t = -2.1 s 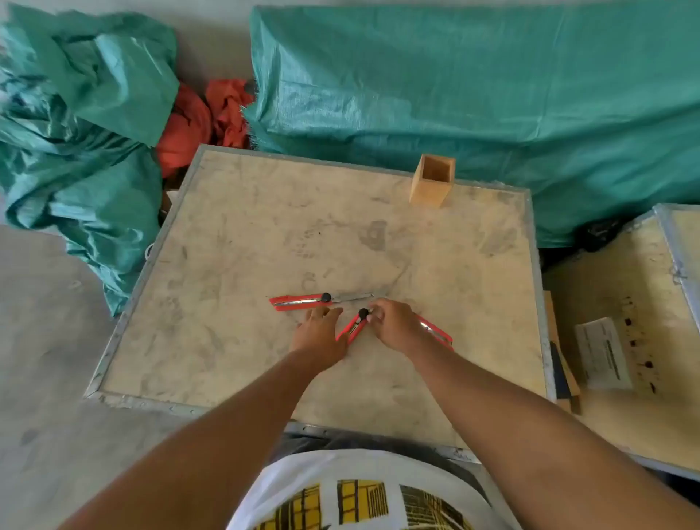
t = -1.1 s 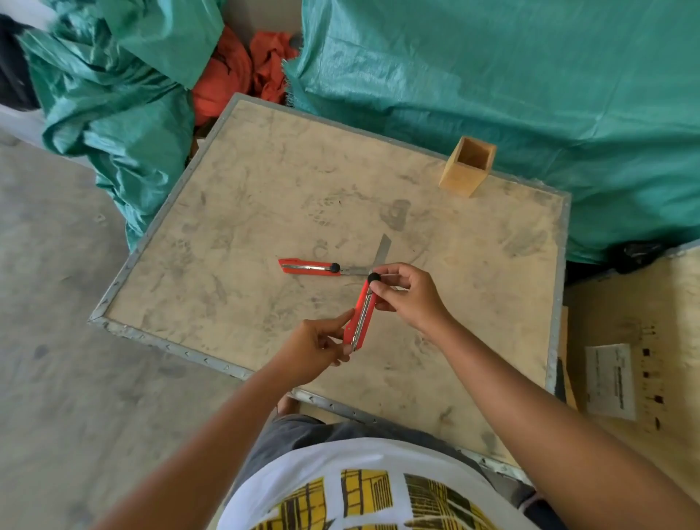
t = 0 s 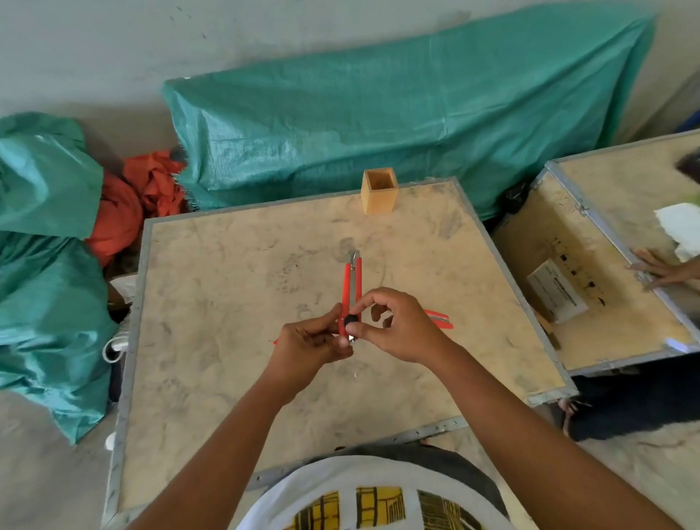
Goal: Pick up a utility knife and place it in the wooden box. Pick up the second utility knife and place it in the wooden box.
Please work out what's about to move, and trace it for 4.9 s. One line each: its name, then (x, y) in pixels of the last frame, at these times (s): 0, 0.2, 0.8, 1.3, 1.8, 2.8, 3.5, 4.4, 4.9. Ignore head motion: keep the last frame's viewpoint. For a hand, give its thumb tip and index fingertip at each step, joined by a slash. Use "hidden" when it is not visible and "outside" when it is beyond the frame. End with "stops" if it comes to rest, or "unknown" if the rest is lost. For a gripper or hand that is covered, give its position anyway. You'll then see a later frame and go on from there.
red utility knife: (351, 295) (355, 283) (403, 194) (392, 152) (385, 172) stops
red utility knife: (311, 331) (311, 331) (311, 331) (311, 331) (311, 331) (312, 332) (318, 317) (385, 264) (398, 244)
left hand: (348, 342)/(347, 306) (353, 332)/(353, 296) (394, 240)/(388, 216) (387, 181)/(367, 157) (380, 189)/(371, 168) (300, 341)/(295, 322) (309, 333)/(308, 309) (389, 307)/(386, 280) (402, 288)/(401, 256)
right hand: (348, 326)/(350, 313) (351, 318)/(352, 304) (406, 205)/(401, 191) (394, 160)/(390, 152) (394, 174)/(389, 163) (330, 327)/(329, 318) (328, 296)/(327, 290) (393, 292)/(382, 277) (402, 271)/(405, 259)

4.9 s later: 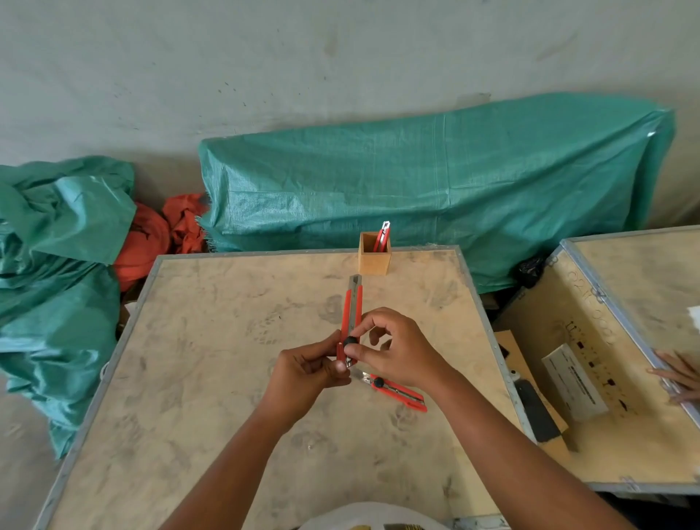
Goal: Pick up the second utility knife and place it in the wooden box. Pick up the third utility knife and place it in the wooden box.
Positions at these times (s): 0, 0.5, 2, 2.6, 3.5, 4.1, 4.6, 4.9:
red utility knife: (351, 319) (361, 286) (382, 236) stops
red utility knife: (397, 392) (397, 392) (397, 392) (397, 392) (391, 385) (343, 350) (326, 329) (338, 320)
left hand: (344, 368)/(346, 334) (355, 330)/(356, 300) (366, 264)/(354, 249) (396, 402)/(371, 383) (393, 411)/(388, 373) (342, 387)/(343, 366) (318, 375)/(322, 346) (326, 366)/(329, 337)
right hand: (346, 349)/(351, 337) (359, 301)/(360, 293) (383, 251)/(376, 242) (383, 359)/(369, 357) (388, 363)/(381, 357) (355, 373)/(344, 363) (327, 360)/(323, 344) (332, 353)/(336, 337)

